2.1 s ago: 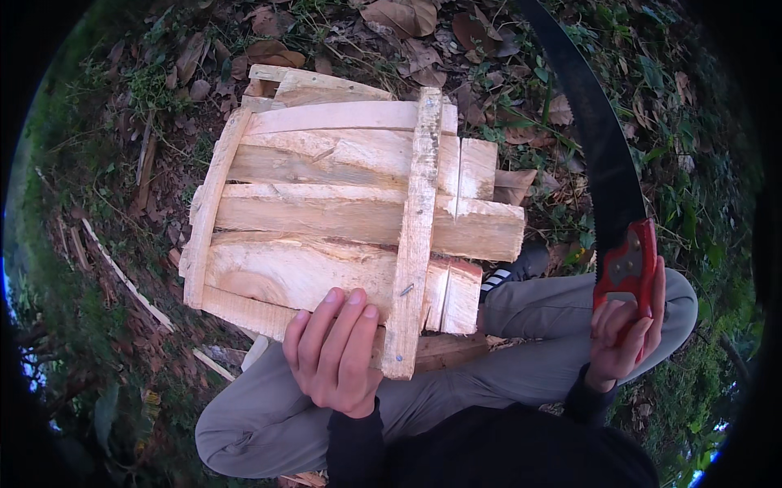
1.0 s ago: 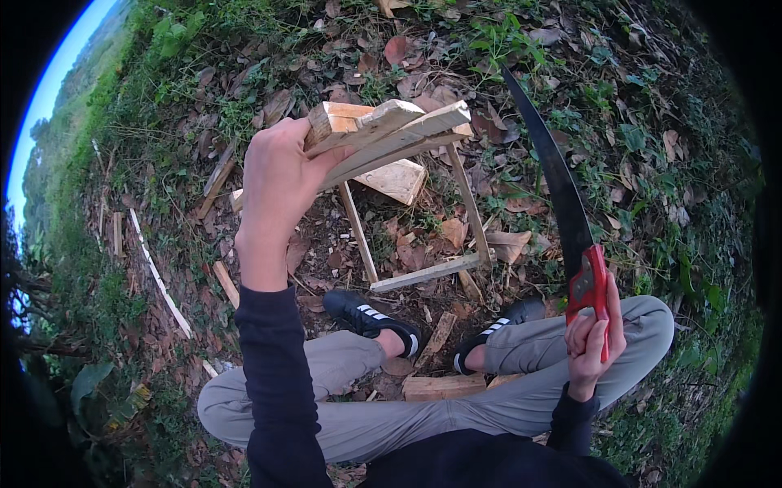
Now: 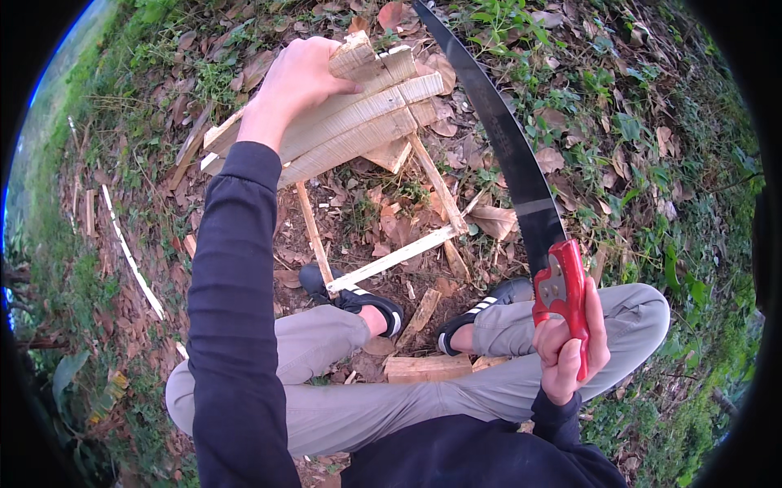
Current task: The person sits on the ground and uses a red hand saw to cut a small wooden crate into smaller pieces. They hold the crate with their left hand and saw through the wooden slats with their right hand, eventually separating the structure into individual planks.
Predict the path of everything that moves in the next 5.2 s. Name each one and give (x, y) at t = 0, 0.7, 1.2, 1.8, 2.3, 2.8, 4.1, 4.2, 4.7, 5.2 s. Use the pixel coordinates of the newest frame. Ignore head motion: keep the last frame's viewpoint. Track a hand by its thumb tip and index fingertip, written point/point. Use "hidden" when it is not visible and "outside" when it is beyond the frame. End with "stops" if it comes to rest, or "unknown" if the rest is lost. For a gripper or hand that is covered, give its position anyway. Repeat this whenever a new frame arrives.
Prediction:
red-handled hand saw: (538, 220) (506, 246) (579, 246) (579, 218) (555, 215) (473, 202) (468, 188) (472, 174) (437, 191) (446, 161)
slatted wooden crate: (348, 140) (351, 145) (358, 183) (352, 182) (324, 110) (332, 125) (324, 108) (330, 103) (308, 95) (325, 94)
left hand: (357, 85)/(343, 62) (363, 94)/(346, 77) (378, 171)/(384, 156) (396, 186)/(400, 171) (335, 75)/(313, 62) (344, 83)/(331, 68) (342, 70)/(325, 46) (346, 66)/(329, 40) (332, 68)/(312, 37) (356, 54)/(331, 30)
right hand: (573, 343)/(584, 280) (533, 370)/(553, 312) (596, 373)/(613, 314) (608, 334)/(617, 281) (589, 347)/(594, 287) (512, 325)/(531, 263) (494, 304)/(525, 240) (496, 298)/(521, 234) (472, 317)/(495, 254) (473, 277)/(502, 212)

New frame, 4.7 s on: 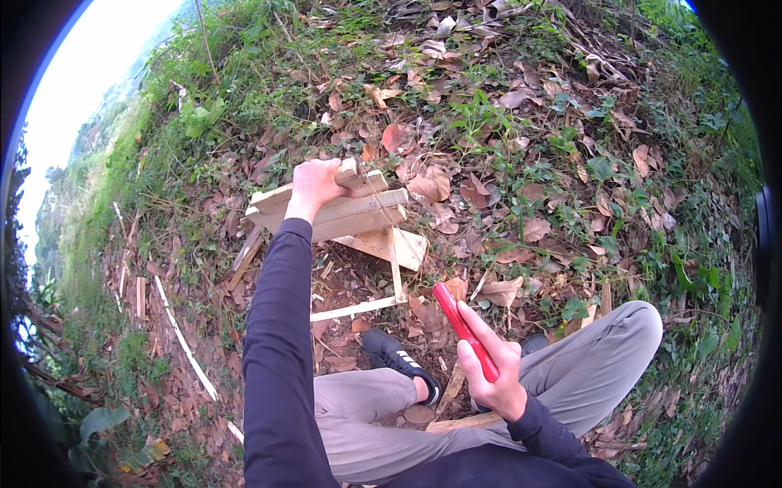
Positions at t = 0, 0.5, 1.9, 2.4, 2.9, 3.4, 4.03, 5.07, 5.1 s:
red-handled hand saw: (425, 273) (425, 255) (380, 178) (348, 171) (375, 166) (384, 170) (386, 176) (386, 201) (387, 196)
slatted wooden crate: (342, 217) (354, 215) (347, 217) (334, 225) (325, 225) (331, 221) (352, 213) (350, 226) (349, 227)
left hand: (356, 195)/(337, 172) (371, 182)/(350, 165) (364, 188)/(333, 174) (354, 189)/(330, 178) (368, 182)/(355, 168) (370, 174)/(354, 161) (368, 182)/(351, 165) (365, 187)/(336, 171) (366, 186)/(337, 171)
right hand: (463, 347)/(467, 303) (454, 319)/(463, 277) (416, 243)/(420, 199) (378, 209)/(376, 176) (393, 199)/(399, 208) (408, 207)/(416, 223) (409, 224)/(421, 240) (407, 243)/(416, 254) (408, 237)/(418, 249)

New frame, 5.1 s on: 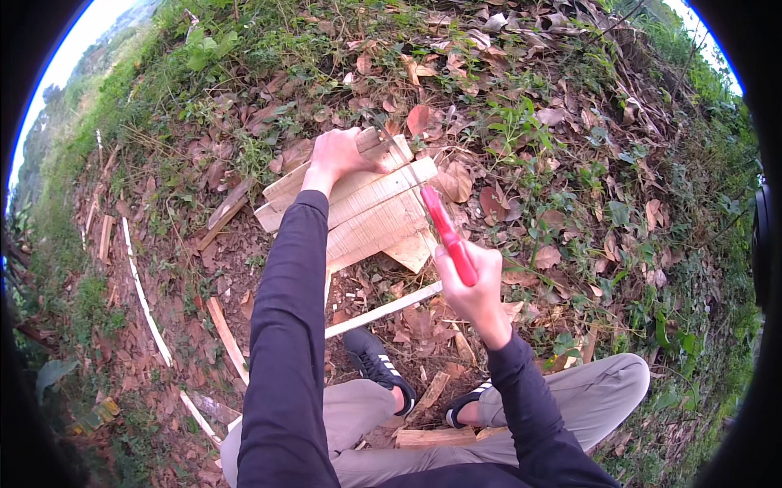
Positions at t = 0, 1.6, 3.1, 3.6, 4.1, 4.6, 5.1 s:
red-handled hand saw: (426, 195) (425, 201) (446, 254) (427, 231) (447, 266) (459, 268) (451, 256)
slatted wooden crate: (354, 210) (349, 224) (349, 235) (347, 226) (349, 224) (347, 225) (356, 230)
left hand: (386, 168)/(354, 142) (379, 248)/(371, 254) (388, 221)/(377, 188) (389, 208)/(377, 186) (391, 214)/(380, 187) (398, 208)/(383, 187) (401, 209)/(384, 187)
right hand: (441, 251)/(448, 267) (442, 244)/(449, 256) (463, 312)/(469, 321) (441, 291)/(449, 299) (470, 337)/(471, 341) (479, 330)/(487, 337) (472, 327)/(480, 335)

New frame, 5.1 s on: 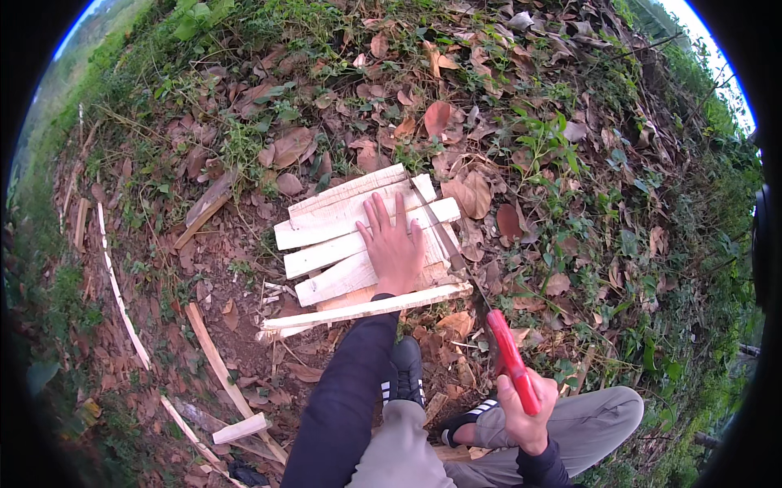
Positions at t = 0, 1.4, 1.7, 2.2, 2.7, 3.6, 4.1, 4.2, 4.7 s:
red-handled hand saw: (480, 299) (459, 268) (456, 280) (470, 288) (486, 303) (477, 254) (481, 295) (484, 303) (459, 258)
slatted wooden crate: (360, 244) (358, 237) (355, 242) (351, 238) (346, 236) (356, 226) (356, 233) (351, 233) (357, 227)
left hand: (414, 224)/(396, 195) (409, 215)/(394, 189) (412, 221)/(396, 192) (398, 220)/(385, 187) (386, 218)/(374, 194) (399, 214)/(388, 193) (395, 224)/(388, 195) (391, 221)/(385, 192) (400, 220)/(397, 196)
right hand: (497, 381)/(503, 387) (472, 332)/(473, 336) (470, 351)/(470, 354) (484, 363)/(489, 370) (502, 376)/(509, 384) (487, 309)/(492, 318) (502, 366)/(503, 372) (500, 372)/(502, 378) (460, 333)/(463, 339)

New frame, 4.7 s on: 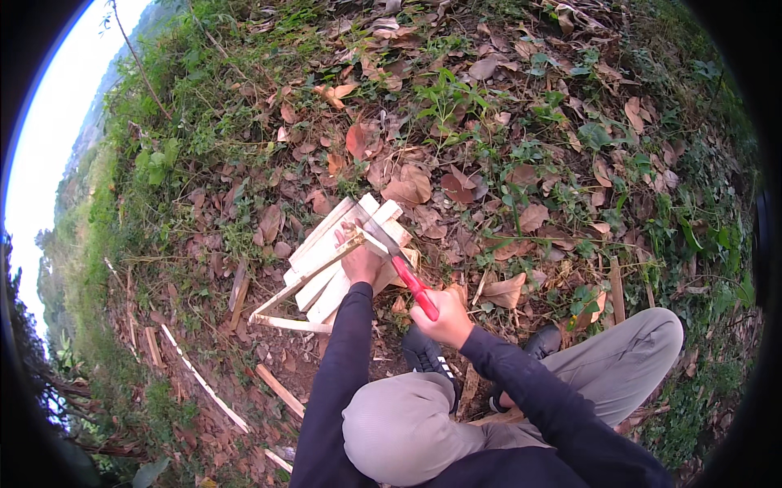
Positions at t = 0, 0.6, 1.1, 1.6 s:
red-handled hand saw: (391, 250) (424, 299) (477, 344) (441, 220)
slatted wooden crate: (334, 260) (337, 264) (337, 257) (336, 277)
left hand: (369, 237)/(359, 220) (363, 234)/(353, 221) (369, 237)/(357, 220) (392, 344)/(381, 321)
right hand: (422, 307)/(430, 311) (464, 363)/(470, 368) (513, 409)/(516, 415) (462, 285)/(470, 265)

